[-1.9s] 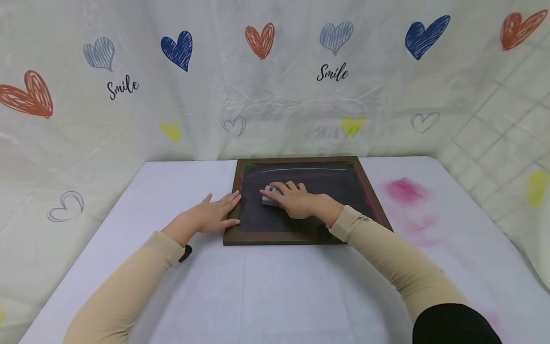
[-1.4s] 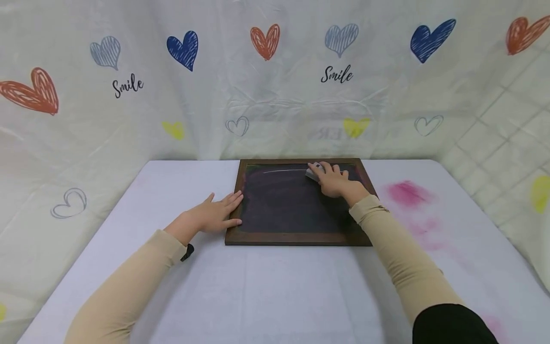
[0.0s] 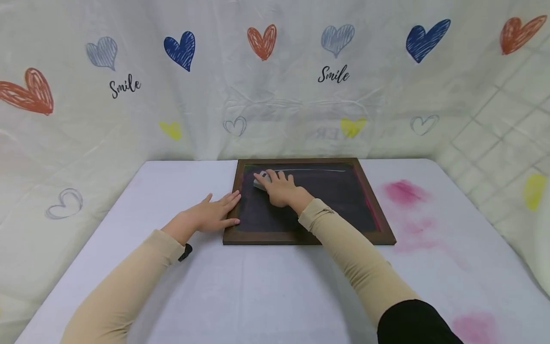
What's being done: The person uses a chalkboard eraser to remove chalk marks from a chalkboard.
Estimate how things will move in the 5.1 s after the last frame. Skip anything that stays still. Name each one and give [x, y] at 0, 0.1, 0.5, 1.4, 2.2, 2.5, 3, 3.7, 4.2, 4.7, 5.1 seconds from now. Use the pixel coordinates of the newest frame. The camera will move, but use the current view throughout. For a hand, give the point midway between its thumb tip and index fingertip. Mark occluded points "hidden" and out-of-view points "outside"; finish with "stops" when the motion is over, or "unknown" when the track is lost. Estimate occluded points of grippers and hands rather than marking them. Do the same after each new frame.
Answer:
gray chalkboard eraser: [262, 181] [267, 178] [295, 174] [336, 170] [352, 166] [344, 167] [322, 166] [294, 166] [261, 170] [253, 172] [288, 167]
right hand: [269, 183] [273, 181] [301, 173] [342, 170] [358, 164] [350, 168] [328, 166] [299, 167] [266, 174] [259, 176] [294, 169]

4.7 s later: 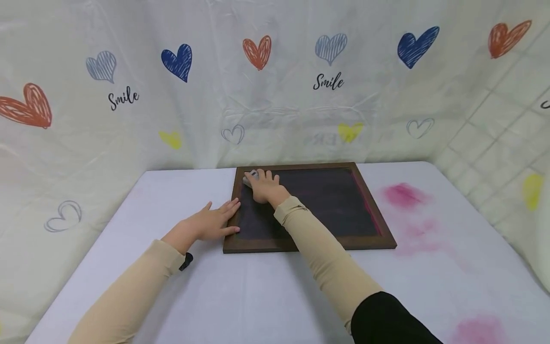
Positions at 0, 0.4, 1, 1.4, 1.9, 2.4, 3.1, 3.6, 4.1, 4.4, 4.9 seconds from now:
gray chalkboard eraser: [251, 179] [286, 172] [335, 171] [333, 170] [284, 172] [255, 178] [297, 176] [327, 175] [291, 205] [281, 218] [322, 173]
right hand: [257, 182] [291, 174] [342, 171] [339, 171] [289, 172] [261, 179] unknown

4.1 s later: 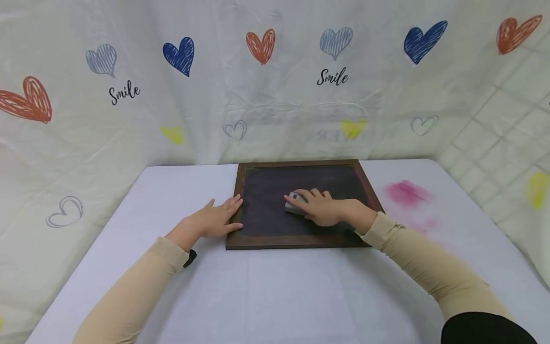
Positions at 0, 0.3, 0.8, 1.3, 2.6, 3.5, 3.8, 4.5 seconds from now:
gray chalkboard eraser: [295, 203] [284, 216] [326, 170] [330, 171] [331, 191] [319, 170] [284, 191] [300, 181]
right hand: [302, 207] [293, 220] [334, 170] [339, 172] [340, 193] [327, 170] [292, 194] [308, 183]

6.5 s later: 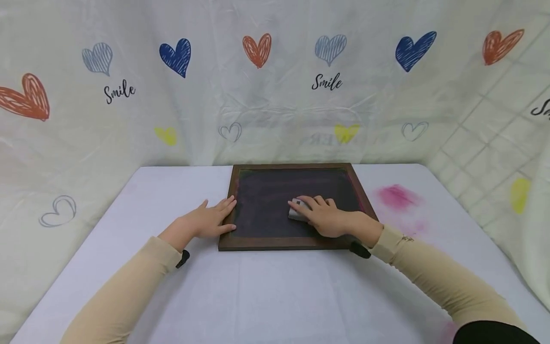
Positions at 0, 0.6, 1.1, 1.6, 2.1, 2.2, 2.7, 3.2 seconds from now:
gray chalkboard eraser: [298, 209] [310, 207] [332, 182] [337, 180] [364, 182] [369, 182] [398, 191] [407, 198]
right hand: [307, 211] [318, 208] [340, 183] [344, 181] [371, 181] [377, 181] [407, 188] [417, 195]

